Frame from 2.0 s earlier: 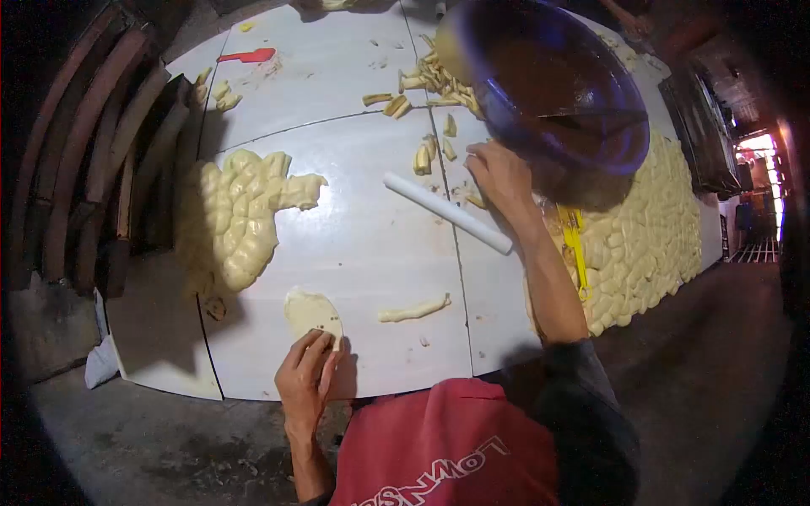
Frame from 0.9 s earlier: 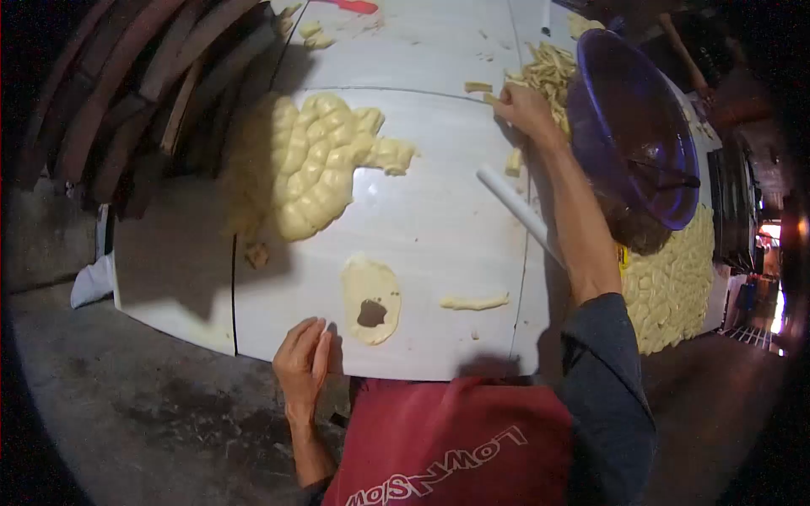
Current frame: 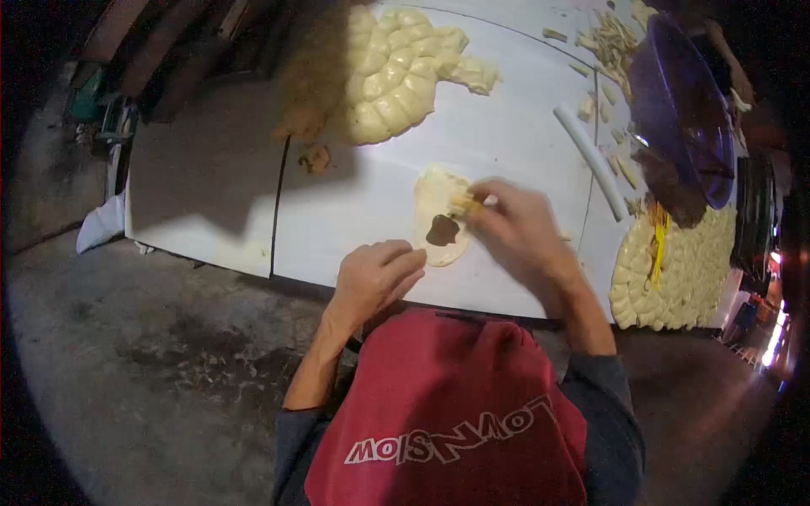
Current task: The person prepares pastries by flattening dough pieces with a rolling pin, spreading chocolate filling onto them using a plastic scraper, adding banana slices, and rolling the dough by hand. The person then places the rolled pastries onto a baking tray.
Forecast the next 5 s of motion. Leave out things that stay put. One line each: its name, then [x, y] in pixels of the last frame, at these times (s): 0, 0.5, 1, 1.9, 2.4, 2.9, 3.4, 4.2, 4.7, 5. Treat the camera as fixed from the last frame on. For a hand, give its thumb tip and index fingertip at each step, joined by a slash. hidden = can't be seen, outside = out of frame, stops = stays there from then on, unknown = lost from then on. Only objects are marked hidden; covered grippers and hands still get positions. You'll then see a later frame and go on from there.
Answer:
dough wrap with chocolate filling: [440, 218] [443, 216] [445, 212] [445, 205] [445, 202] [445, 203] [447, 194] [448, 186] [443, 179] [446, 169]
banana slice: [466, 205] [448, 239] hidden hidden hidden hidden hidden hidden hidden hidden
left hand: [419, 273]/[419, 257] [422, 267]/[427, 257] [419, 220]/[417, 211] [424, 225]/[425, 213] [415, 219]/[422, 207] [435, 225]/[438, 174] [419, 213]/[431, 196] [425, 204]/[436, 187] [428, 189]/[432, 171] [429, 177]/[430, 160]
right hand: [476, 210]/[477, 194] [460, 268]/[463, 254] [476, 231]/[477, 223] [469, 222]/[476, 215] [471, 219]/[478, 213] [459, 226]/[464, 181] [471, 217]/[476, 201] [472, 208]/[468, 184] [466, 198]/[462, 171] [469, 178]/[472, 165]

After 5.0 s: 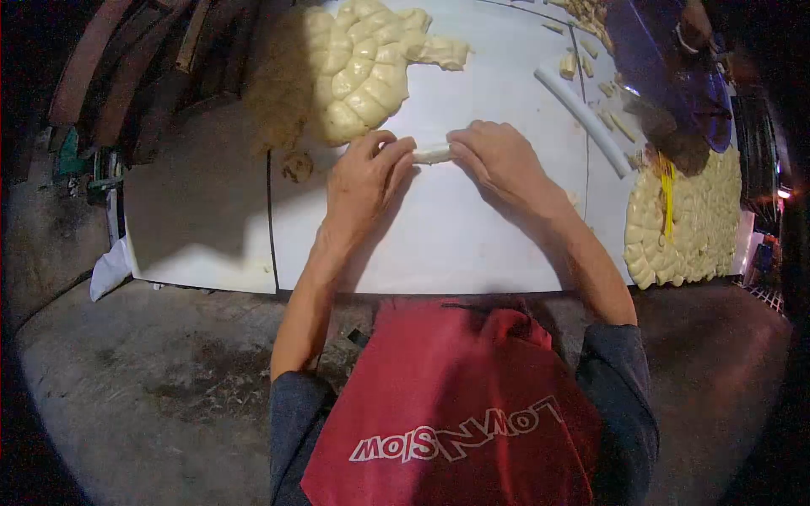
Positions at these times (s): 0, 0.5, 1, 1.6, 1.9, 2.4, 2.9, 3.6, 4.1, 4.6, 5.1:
dough wrap with chocolate filling: [432, 153] [478, 145] [551, 187] [555, 183] [570, 204] [554, 200] [559, 206] [387, 157] hidden hidden hidden
rolled pastry: [571, 197] [571, 197] [571, 197] [571, 197] [588, 213] [568, 214] [572, 216] [369, 199] hidden hidden hidden
left hand: [414, 166]/[412, 148] [450, 159]/[449, 146] [529, 191]/[531, 183] [537, 184]/[526, 175] [536, 211]/[543, 198] [528, 218]/[531, 197] [521, 211]/[528, 197] [323, 218]/[325, 185] unknown
right hand: [455, 159]/[456, 145] [505, 151]/[503, 144] [577, 190]/[570, 175] [583, 185]/[574, 178] [597, 212]/[592, 200] [575, 220]/[577, 201] [576, 220]/[578, 201] [448, 173]/[436, 129] unknown

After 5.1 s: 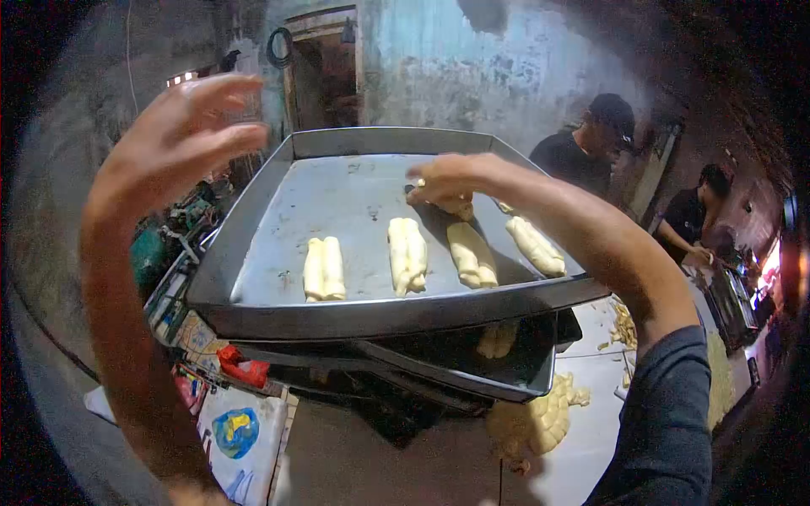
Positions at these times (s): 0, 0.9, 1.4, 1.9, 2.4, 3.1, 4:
dough wrap with chocolate filling: [445, 200] [464, 198] [458, 181] [465, 197] stops
rolled pastry: [428, 199] [451, 195] [446, 178] [453, 194] [457, 196] [448, 194] [449, 196]
left hand: [257, 134]/[253, 89] [163, 391]/[136, 315] [157, 433]/[136, 375] [168, 434]/[153, 389] [180, 434]/[164, 390] [187, 444]/[172, 406] [185, 470]/[170, 440]
right hand: [427, 194]/[430, 188] [454, 198]/[441, 182] [448, 183]/[457, 178] [440, 183]/[452, 179] [445, 182]/[455, 178] [434, 181]/[442, 179] [452, 194]/[452, 190]

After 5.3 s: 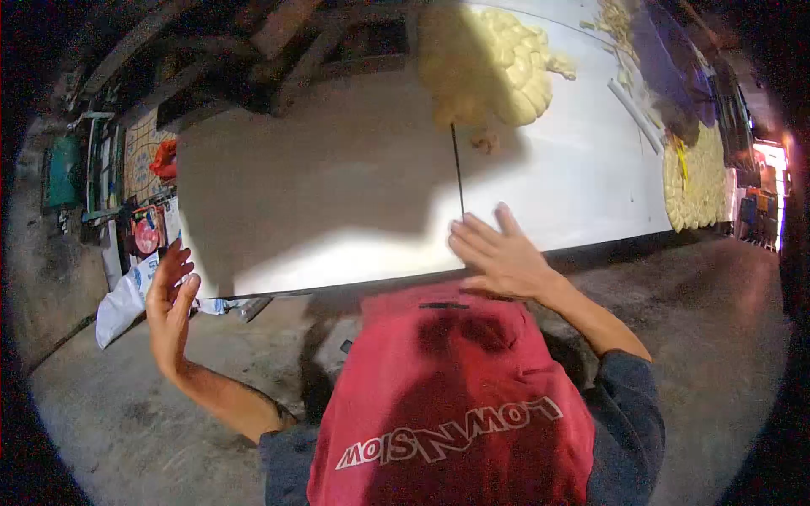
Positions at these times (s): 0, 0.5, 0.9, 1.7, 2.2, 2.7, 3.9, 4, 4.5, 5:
dough piece: [562, 66] [562, 66] [562, 66] [570, 69] [581, 70] [549, 64] [609, 91] [611, 94] [601, 106] [607, 107]
left hand: [193, 275]/[177, 244] [239, 274]/[216, 244] [488, 206]/[459, 165] [570, 72]/[577, 43] [569, 67]/[567, 40] [548, 67]/[544, 36] [612, 97]/[600, 74] [603, 93]/[598, 73] [605, 122]/[604, 91] [611, 116]/[609, 110]
right hand: [457, 293]/[443, 245] [579, 211]/[602, 178] [594, 206]/[603, 166] [575, 75]/[573, 61] [586, 67]/[581, 67] [559, 66]/[560, 58] [615, 96]/[618, 81] [618, 97]/[616, 79] [610, 103]/[599, 96] [613, 110]/[606, 106]

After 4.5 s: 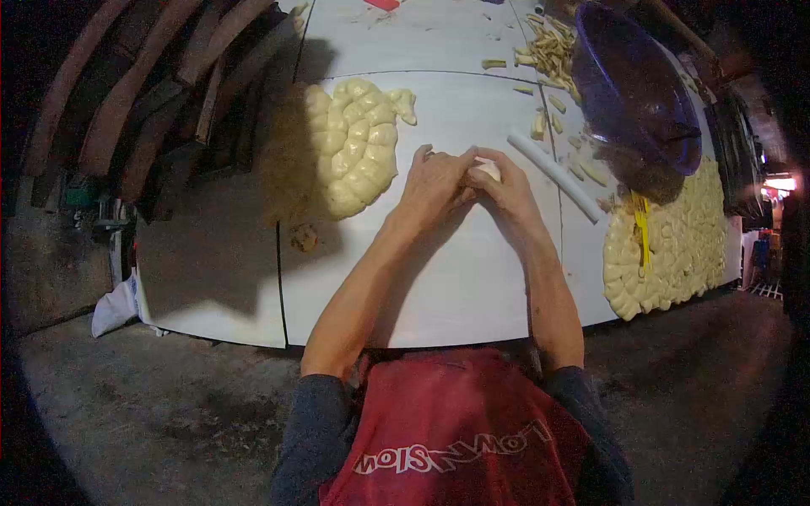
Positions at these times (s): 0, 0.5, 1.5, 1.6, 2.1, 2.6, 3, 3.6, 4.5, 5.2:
white rolling pin: [557, 175] [557, 175] [557, 175] [557, 175] [557, 175] [547, 166] [442, 284] [423, 226] [444, 306] [419, 227]
dough piece: [485, 171] [493, 171] [426, 282] [432, 283] [432, 282] [437, 280] stops
left hand: [473, 195]/[475, 153] [476, 187]/[478, 178] [397, 256]/[394, 234] [415, 305]/[413, 281] [440, 337]/[429, 286] [458, 342]/[448, 297] [421, 293]/[399, 261] [408, 188]/[387, 146] [436, 323]/[409, 291] [393, 175]/[360, 141]
right hand: [473, 170]/[472, 160] [483, 178]/[480, 172] [430, 319]/[428, 270] [434, 330]/[437, 268] [448, 316]/[446, 273] [554, 192]/[563, 173] [464, 277]/[461, 242] [441, 223]/[442, 179] [472, 312]/[459, 291] [450, 247]/[437, 218]

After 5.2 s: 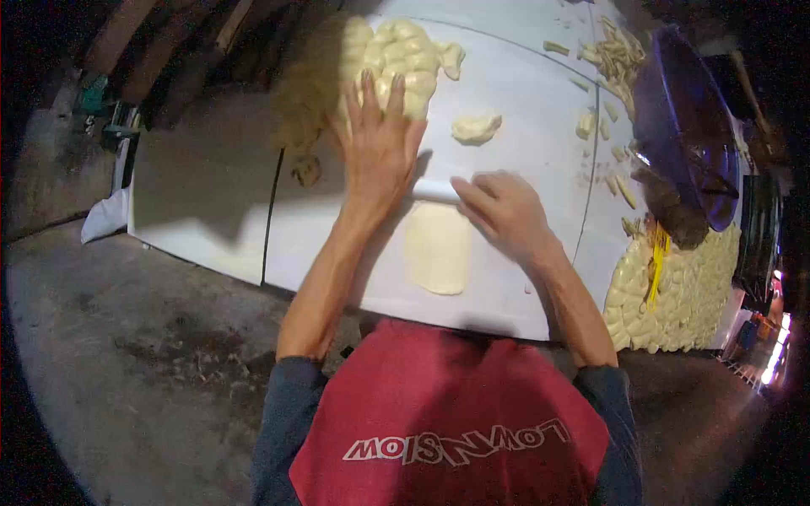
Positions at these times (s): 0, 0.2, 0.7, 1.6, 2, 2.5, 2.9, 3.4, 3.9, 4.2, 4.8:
white rolling pin: [437, 190] [536, 186] [544, 192] [557, 201] [557, 201] [557, 201] [557, 201] [557, 201] [557, 201] [557, 201] [553, 194]
dough lump: [476, 128] [476, 128] [476, 128] [476, 128] [476, 128] [476, 128] [476, 128] [493, 129] [484, 130] stops
dough piece: [449, 58] [449, 58] [443, 49] [521, 255] [534, 260] [547, 267] [530, 286] [538, 249] [544, 259] [521, 248] [542, 258]
left hand: [424, 126]/[398, 80] [385, 159]/[367, 121] [430, 87]/[421, 49] [487, 213]/[484, 175] [528, 278]/[515, 241] [530, 269]/[528, 261] [515, 250]/[508, 240] [494, 137]/[487, 112] [523, 271]/[531, 229] [522, 305]/[527, 258] [519, 314]/[528, 268]
right hand: [465, 220]/[459, 184] [544, 212]/[550, 191] [446, 60]/[458, 40] [531, 246]/[519, 235] [535, 261]/[526, 243] [538, 276]/[536, 262] [540, 303]/[539, 297] [533, 257]/[536, 244] [544, 282]/[554, 235] [513, 307]/[526, 246] [568, 225]/[576, 201]

